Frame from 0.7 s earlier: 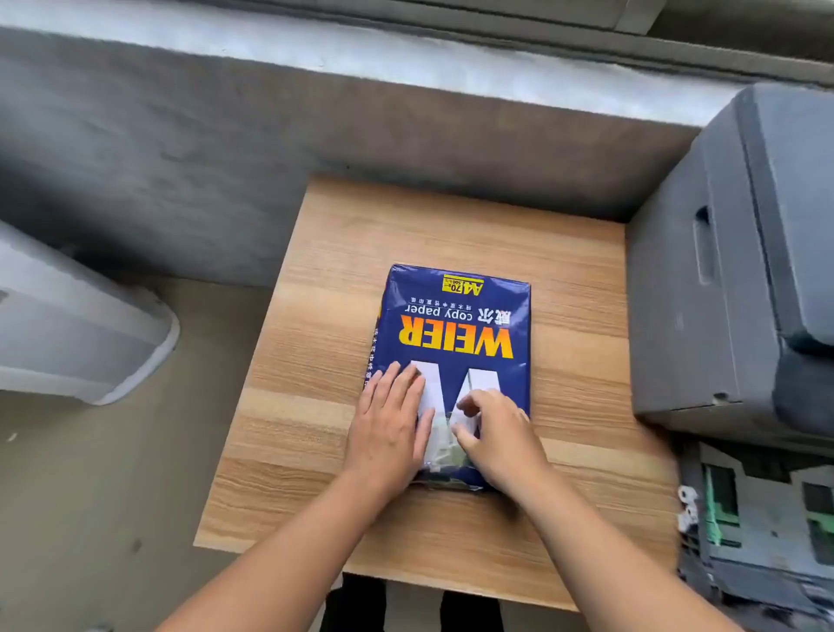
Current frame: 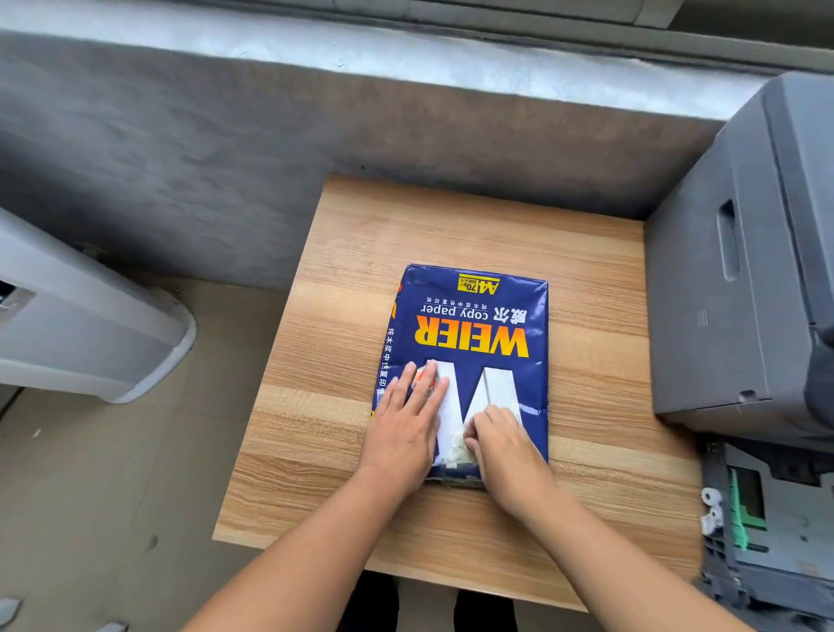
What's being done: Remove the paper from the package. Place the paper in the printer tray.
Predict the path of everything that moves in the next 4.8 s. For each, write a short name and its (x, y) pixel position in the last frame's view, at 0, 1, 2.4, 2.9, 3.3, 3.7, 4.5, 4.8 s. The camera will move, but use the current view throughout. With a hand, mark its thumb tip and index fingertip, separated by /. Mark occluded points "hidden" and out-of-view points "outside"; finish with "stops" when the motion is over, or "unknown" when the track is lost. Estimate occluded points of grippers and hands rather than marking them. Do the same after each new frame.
blue WEIER copy paper package: (467, 370) (465, 378) (466, 379) (463, 379) (465, 378) (462, 382) (451, 384) (451, 384)
stack of white paper sheets: hidden hidden hidden (465, 497) (456, 536) (453, 603) (718, 625) outside
left hand: (435, 415)/(439, 378) (437, 416)/(436, 377) (444, 418)/(436, 377) (439, 412)/(435, 373) (439, 416)/(433, 376) (436, 419)/(432, 377) (641, 577)/(636, 516) outside/(798, 573)
right hand: (470, 440)/(470, 444) (525, 506)/(537, 490) (522, 491)/(521, 496) (517, 521)/(528, 500) (506, 536)/(498, 519) (512, 568)/(504, 547) (800, 597)/(773, 554) outside

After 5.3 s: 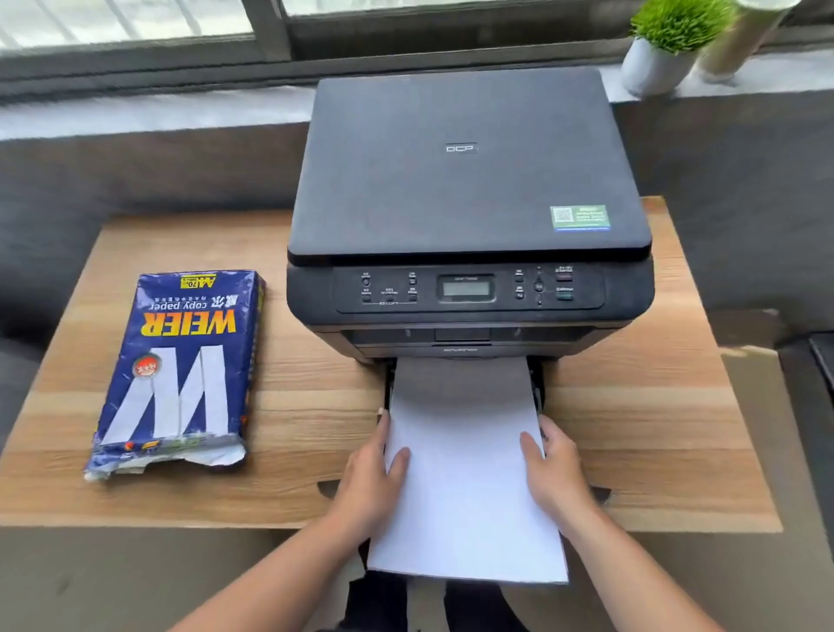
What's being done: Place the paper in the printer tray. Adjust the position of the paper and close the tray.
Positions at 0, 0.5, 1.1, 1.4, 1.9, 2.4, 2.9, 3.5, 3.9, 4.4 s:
stack of white paper sheets: (465, 463) (479, 458) (464, 411) (453, 404) (458, 405) stops
dark printer paper tray with green guides: (536, 397) (536, 397) (536, 397) (536, 397) (476, 479) stops
left hand: (405, 446)/(383, 407) (412, 448)/(393, 414) (401, 450)/(397, 420) (411, 458)/(419, 454) (395, 438)/(397, 426) (396, 440)/(383, 410) (400, 443)/(391, 414) (405, 439)/(400, 413) stops
right hand: (525, 436)/(521, 418) (537, 428)/(532, 412) (515, 365)/(523, 377) (509, 356)/(513, 370) (520, 448)/(564, 419) (539, 431)/(540, 429) (540, 431)/(539, 429) (538, 430)/(538, 428) (538, 430)/(539, 429) (542, 434)/(548, 424)

